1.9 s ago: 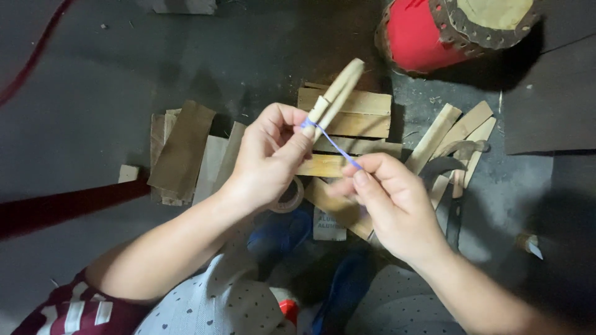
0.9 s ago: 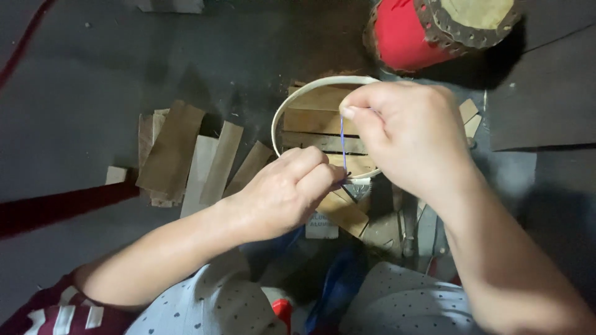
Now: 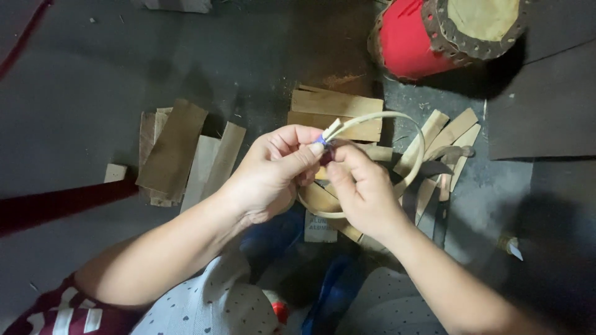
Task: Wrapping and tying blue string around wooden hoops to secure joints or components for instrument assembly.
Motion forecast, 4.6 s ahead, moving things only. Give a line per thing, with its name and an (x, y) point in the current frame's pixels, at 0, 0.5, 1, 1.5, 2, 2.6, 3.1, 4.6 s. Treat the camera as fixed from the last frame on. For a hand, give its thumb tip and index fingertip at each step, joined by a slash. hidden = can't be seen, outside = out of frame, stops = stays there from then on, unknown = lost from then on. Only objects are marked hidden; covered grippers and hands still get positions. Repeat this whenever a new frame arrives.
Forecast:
thin wooden hoop: (359, 164) (373, 191) (350, 157) (342, 163) (337, 188) (373, 190) (345, 148) (357, 192)
blue string: (322, 143) (334, 158) (317, 139) (341, 172) (365, 180) (333, 154) (313, 139) (359, 190)
left hand: (327, 146)/(330, 141) (330, 163)/(339, 149) (316, 141)/(319, 123) (328, 176)/(335, 175) (353, 204)/(373, 191) (331, 164)/(344, 148) (308, 138)/(314, 123) (350, 204)/(372, 191)
right hand: (330, 166)/(324, 160) (338, 162)/(323, 153) (333, 164)/(321, 175) (374, 167)/(367, 161) (375, 122)/(371, 122) (350, 168)/(353, 111) (352, 185)/(334, 172) (368, 147)/(360, 144)

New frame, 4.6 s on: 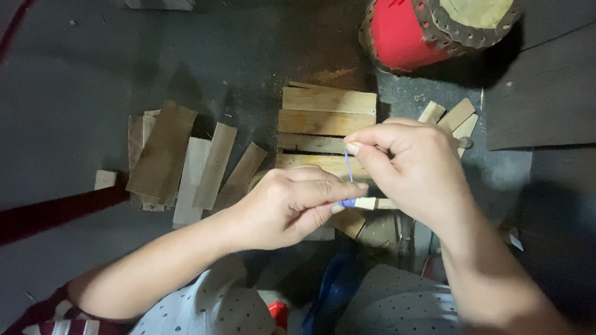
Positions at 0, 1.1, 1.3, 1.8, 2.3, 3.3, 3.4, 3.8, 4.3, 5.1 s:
thin wooden hoop: (346, 194) (365, 187) (365, 185) (367, 182) (366, 181) (345, 161) (344, 160) (337, 158) stops
blue string: (349, 191) (317, 151) (315, 149) (317, 150) (323, 152) (319, 154) (320, 154) (320, 158) (321, 161) (326, 162)
left hand: (340, 206)/(362, 191) (309, 158)/(322, 139) (307, 152)/(319, 135) (310, 156)/(320, 138) (315, 162)/(323, 140) (321, 165)/(322, 144) (321, 166)/(323, 146) (321, 166)/(318, 157) (321, 167)/(321, 159) (328, 175)/(329, 181)
right hand: (358, 145)/(349, 142) (324, 172)/(323, 150) (325, 186)/(328, 171) (336, 172)/(327, 166) (348, 155)/(345, 151) (357, 150)/(345, 152) (356, 151)/(343, 151) (350, 157)/(335, 152) (344, 161)/(333, 156) (345, 163)/(327, 155)

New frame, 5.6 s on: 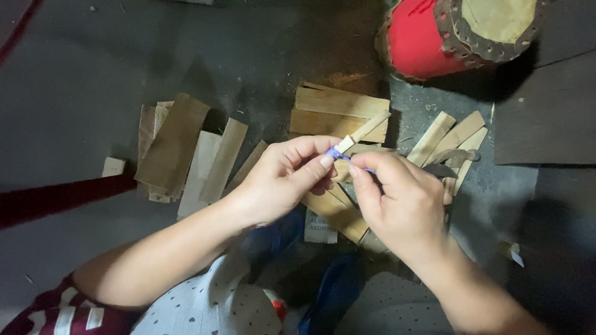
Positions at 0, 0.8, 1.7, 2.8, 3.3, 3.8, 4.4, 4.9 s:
thin wooden hoop: (346, 147) (343, 162) (411, 192) (417, 162) (442, 208) (442, 203) (451, 221) (428, 227)
blue string: (337, 155) (332, 161) (416, 186) (388, 189) (401, 184) (430, 178) (438, 180) (413, 198)
left hand: (333, 162)/(350, 153) (326, 160)/(336, 135) (393, 165)/(394, 180) (404, 161)/(404, 188) (382, 149)/(375, 183) (380, 157)/(386, 177) (383, 166)/(392, 190) (370, 167)/(372, 190)
right hand: (357, 167)/(358, 160) (354, 195)/(336, 201) (421, 200)/(409, 197) (449, 185)/(449, 198) (430, 188)/(431, 200) (438, 184)/(446, 199) (439, 182)/(448, 199) (419, 209)/(430, 216)

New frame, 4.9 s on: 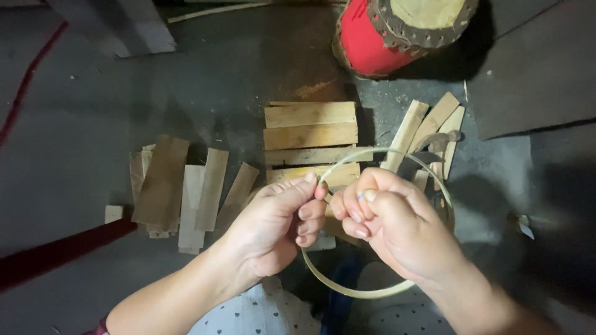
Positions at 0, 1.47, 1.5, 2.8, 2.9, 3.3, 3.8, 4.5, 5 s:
thin wooden hoop: (378, 221) (396, 177) (390, 167) (368, 243) (349, 247) (340, 234) (336, 237) (295, 207) (335, 235)
blue string: (359, 196) (326, 163) (319, 162) (308, 198) (312, 196) (326, 171) (330, 186) (324, 184) (321, 183)
left hand: (318, 174)/(320, 196) (312, 171)/(325, 163) (309, 166)/(320, 161) (323, 172)/(336, 176) (324, 175)/(339, 175) (318, 168)/(327, 178) (322, 170)/(330, 178) (303, 159)/(308, 165) (310, 165)/(325, 167)
right hand: (366, 206)/(373, 211) (384, 189)/(373, 166) (384, 191)/(370, 166) (323, 191)/(314, 177) (320, 197)/(307, 190) (355, 180)/(347, 187) (337, 199)/(340, 216) (328, 183)/(322, 166) (314, 190)/(340, 213)

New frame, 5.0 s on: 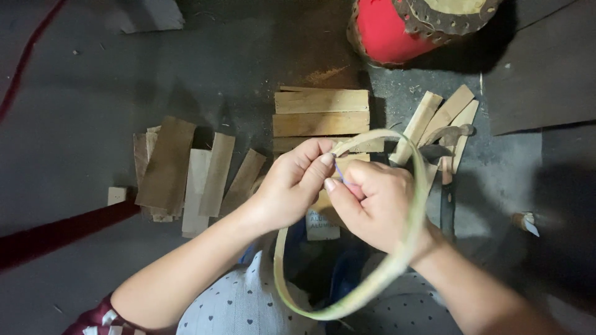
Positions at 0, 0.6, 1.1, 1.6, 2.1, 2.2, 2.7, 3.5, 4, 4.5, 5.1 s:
thin wooden hoop: (351, 225) (235, 137) (239, 134) (248, 146) (264, 147) (292, 139) (339, 122) (353, 132) (362, 144) (355, 139) (349, 136)
blue string: (338, 171) (317, 157) (318, 167) (330, 172) (333, 180) (336, 180) (345, 155) (345, 155) (351, 165) stops
left hand: (327, 153)/(343, 155) (311, 140)/(328, 140) (315, 157)/(342, 152) (324, 170)/(346, 162) (328, 175)/(350, 166) (325, 170)/(342, 161) (327, 158)/(336, 143) (331, 171)/(331, 153) (333, 177)/(338, 168) (338, 182)/(340, 173) (341, 183)/(336, 169)
right hand: (331, 178)/(357, 203) (348, 174)/(347, 187) (382, 157)/(377, 153) (398, 150)/(402, 145) (406, 156)/(410, 152) (408, 152)/(413, 147) (373, 168)/(380, 161) (367, 174)/(364, 164) (367, 178)/(366, 182) (368, 178)/(366, 181) (354, 182)/(376, 168)

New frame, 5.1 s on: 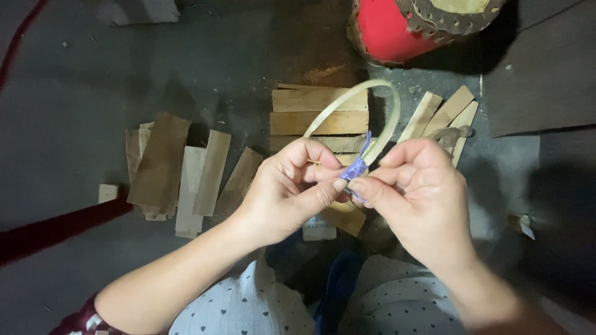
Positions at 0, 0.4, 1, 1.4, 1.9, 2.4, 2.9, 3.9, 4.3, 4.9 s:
thin wooden hoop: (352, 138) (343, 146) (362, 134) (337, 117) (366, 133) (367, 132) (366, 135) (346, 139) (356, 163) (342, 148)
blue string: (354, 170) (361, 162) (350, 159) (344, 153) (343, 153) (348, 158) (352, 165) (348, 173) (366, 186) (354, 154)
left hand: (342, 187)/(337, 172) (344, 188)/(332, 179) (339, 179)/(348, 145) (340, 178)/(348, 143) (334, 172)/(341, 143) (339, 178)/(344, 151) (343, 183)/(348, 156) (347, 187)/(334, 169) (356, 202)/(367, 185) (348, 177)/(350, 171)
right hand: (356, 185)/(379, 171) (360, 176)/(349, 172) (393, 169)/(389, 165) (371, 166)/(375, 160) (351, 182)/(349, 171) (361, 179)/(362, 171) (361, 181)/(360, 179) (354, 175)/(360, 162) (392, 163)/(394, 166) (426, 138)/(429, 128)

